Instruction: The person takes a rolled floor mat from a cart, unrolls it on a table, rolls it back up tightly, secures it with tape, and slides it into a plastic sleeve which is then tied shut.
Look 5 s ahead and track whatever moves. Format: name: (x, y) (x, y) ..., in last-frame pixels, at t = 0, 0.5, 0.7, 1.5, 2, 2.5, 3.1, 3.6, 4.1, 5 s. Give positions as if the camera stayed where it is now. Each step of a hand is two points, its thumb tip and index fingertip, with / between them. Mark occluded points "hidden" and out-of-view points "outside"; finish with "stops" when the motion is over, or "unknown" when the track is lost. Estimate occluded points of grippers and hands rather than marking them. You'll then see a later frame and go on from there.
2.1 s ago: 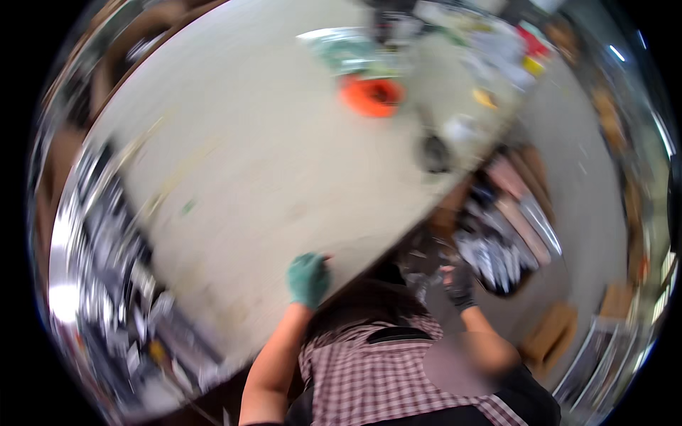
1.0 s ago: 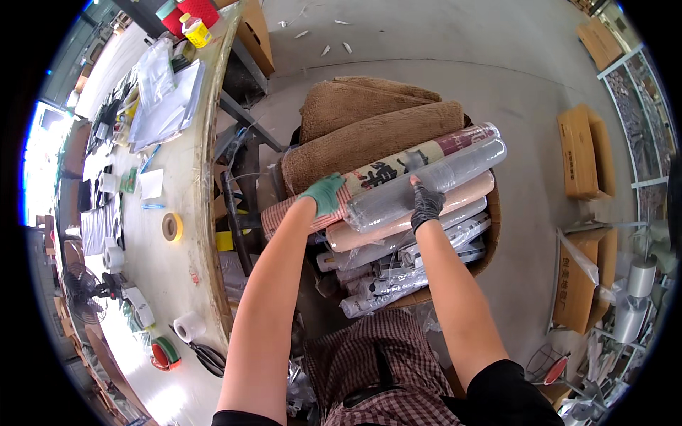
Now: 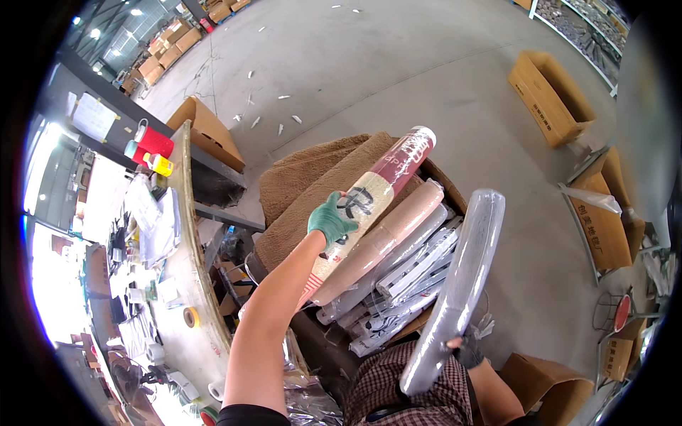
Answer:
red and cream printed rolled mat: (350, 218) (364, 356) outside outside outside outside outside outside outside outside
gray plush floor mat: (462, 290) (451, 357) outside outside outside outside outside stops
orange tape dispenser: (209, 420) (209, 420) (209, 420) (209, 420) (209, 420) (209, 420) (209, 420) (209, 420) (216, 425) (169, 381)
clear bag of green items: (182, 403) (182, 403) (182, 403) (182, 403) (182, 403) (182, 403) (182, 403) (182, 403) (182, 403) (195, 420)
clear plastic sleeve: (462, 290) (451, 357) outside outside outside outside outside stops
left hand: (355, 228)/(343, 196) (376, 391)/(310, 352) outside outside outside outside outside outside outside outside
right hand: (449, 341)/(444, 317) (409, 275)/(413, 248) (314, 346)/(298, 316) outside outside outside outside (368, 415)/(370, 407) (235, 421)/(222, 414) (202, 405)/(185, 396)

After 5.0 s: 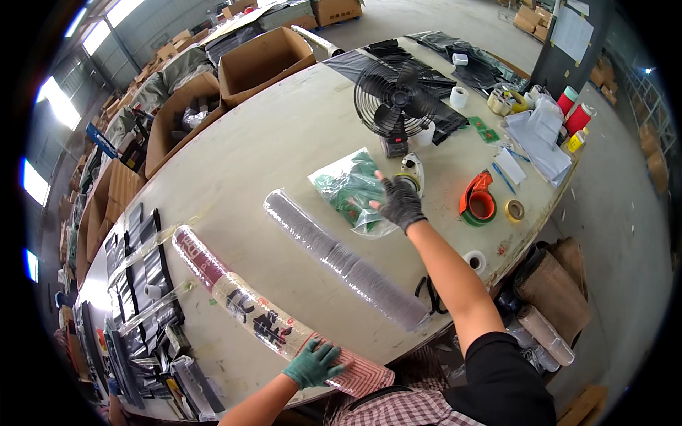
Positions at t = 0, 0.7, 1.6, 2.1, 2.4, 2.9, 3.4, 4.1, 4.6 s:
red and cream printed rolled mat: (266, 323) (270, 328) (298, 306) (303, 311) (300, 324) (313, 326) (336, 328) (331, 359) (309, 367)
gray plush floor mat: (343, 262) (343, 262) (348, 245) (399, 281) (414, 281) (430, 255) (433, 235) (416, 229) (376, 257)
clear bag of green items: (354, 192) (418, 189) stops
white tape dispenser: (410, 176) (475, 179) stops
clear plastic sleeve: (343, 262) (343, 262) (348, 245) (399, 281) (414, 281) (430, 255) (433, 235) (416, 229) (376, 257)
left hand: (335, 378)/(352, 361) (343, 376)/(354, 357) (327, 328)/(339, 307) (283, 331)/(288, 301) (275, 340)/(282, 311) (292, 344)/(295, 311) (333, 345)/(330, 313) (328, 368)/(319, 349) (216, 394)/(209, 395)
right hand: (381, 201)/(384, 177) (421, 236)/(416, 222) (368, 257)/(365, 218) (413, 298)/(423, 264) (432, 294)/(427, 279) (445, 283)/(444, 250) (460, 252)/(456, 222) (450, 240)/(446, 213) (210, 352)/(215, 348)

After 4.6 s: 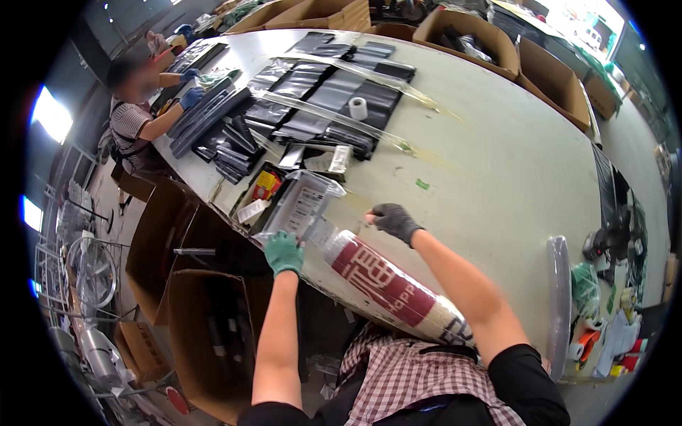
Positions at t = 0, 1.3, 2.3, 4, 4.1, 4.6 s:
red and cream printed rolled mat: (442, 319) (436, 309) (469, 335) stops
gray plush floor mat: (559, 304) (559, 304) (572, 257) (611, 341) (611, 353) (621, 353)
clear plastic sleeve: (559, 304) (559, 304) (572, 257) (601, 355) (604, 362) (615, 362)
left hand: (301, 243)/(294, 237) (359, 268)/(359, 248) (531, 277)/(540, 222) (603, 302)/(611, 259) (604, 325)/(621, 279) (599, 322)/(622, 295)
right hand: (370, 220)/(372, 219) (432, 306)/(441, 276) (558, 282)/(582, 254) (613, 315)/(627, 279) (622, 317)/(632, 280) (617, 333)/(630, 289)

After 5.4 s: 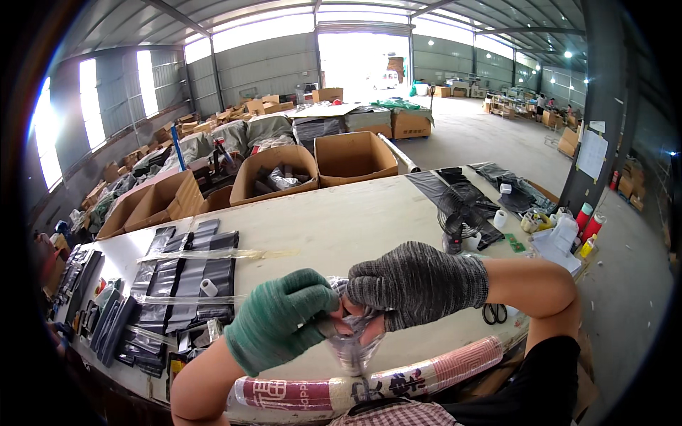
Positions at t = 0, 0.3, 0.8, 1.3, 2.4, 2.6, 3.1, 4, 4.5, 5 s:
gray plush floor mat: (354, 330) (375, 347) (368, 306) (321, 290) (331, 308) (345, 326) (340, 304) (345, 308) (344, 313) (341, 314)
clear plastic sleeve: (354, 335) (375, 340) (371, 335) (318, 333) hidden hidden hidden hidden hidden hidden
clear plastic band: hidden hidden hidden hidden (323, 314) (337, 327) (329, 305) (333, 310) (333, 316) (335, 316)
left hand: (343, 329)/(339, 309) (366, 399)/(387, 374) (357, 332)/(344, 341) (315, 305)/(300, 292) (319, 328)/(323, 304) (321, 333)/(328, 308) (325, 325)/(319, 295) (326, 326)/(323, 305) (331, 335)/(325, 316) (331, 338)/(324, 315)
right hand: (372, 338)/(356, 300) (404, 381)/(402, 365) (383, 320)/(402, 312) (327, 388)/(332, 381) (452, 421)/(457, 422) (439, 378)/(433, 381) (341, 310)/(334, 297) (337, 311)/(337, 307) (341, 311)/(340, 308) (343, 316)/(345, 314)

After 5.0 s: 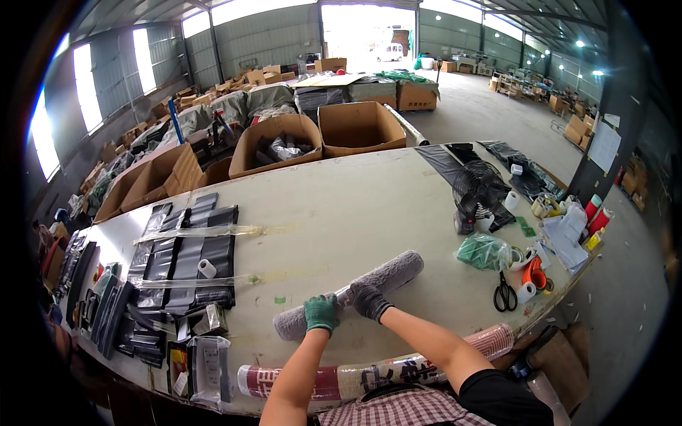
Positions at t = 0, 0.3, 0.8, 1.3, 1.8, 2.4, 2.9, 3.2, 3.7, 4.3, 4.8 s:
gray plush floor mat: (350, 295) (345, 292) (343, 277) (342, 284) (339, 237) (320, 238) (319, 247) (321, 270) (328, 290) (347, 270) (347, 270)
left hand: (338, 321)/(331, 297) (332, 309)/(320, 287) (344, 282)/(323, 263) (313, 291)/(313, 259) (349, 283)/(350, 288) (301, 323)/(299, 300) (321, 307)/(320, 300) (347, 344)/(343, 330) (384, 384)/(384, 357) (237, 370)/(237, 371) (202, 349)/(213, 344)
right hand: (351, 298)/(354, 296) (359, 296)/(360, 300) (608, 294)/(623, 285) (471, 400)/(472, 397) (403, 319)/(401, 316) (381, 325)/(372, 301) (404, 295)/(406, 282) (405, 325)/(405, 312) (411, 342)/(407, 337) (434, 386)/(419, 354) (443, 366)/(423, 336)

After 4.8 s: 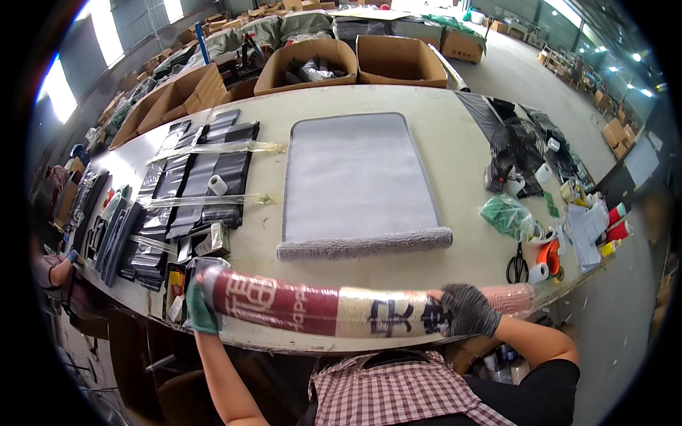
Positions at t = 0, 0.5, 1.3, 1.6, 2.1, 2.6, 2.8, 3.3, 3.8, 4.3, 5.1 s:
red and cream printed rolled mat: (373, 312) (376, 219) (371, 225) (374, 231) (372, 285) (361, 277) (365, 281) (364, 287) (371, 282) (364, 242) (369, 266)
gray plush floor mat: (359, 186) (359, 186) (351, 160) (357, 180) (354, 204) (342, 218) (334, 229) (339, 224) (371, 195) (350, 163) (347, 179)
left hand: (196, 276)/(208, 269) (264, 234)/(255, 222) (357, 271)/(348, 275) (362, 288)/(359, 279) (360, 326)/(359, 313) (357, 321)/(360, 315) (355, 323)/(360, 319) (357, 318)/(356, 315) (351, 300)/(347, 298) (336, 249)/(344, 219) (322, 275)/(340, 246)
right hand: (443, 328)/(431, 290) (418, 228)/(402, 201) (348, 241)/(344, 208) (343, 238)/(346, 210) (362, 302)/(345, 265) (362, 293)/(350, 269) (373, 300)/(349, 269) (369, 301)/(344, 271) (363, 291)/(351, 270) (394, 260)/(380, 221) (391, 271)/(385, 235)

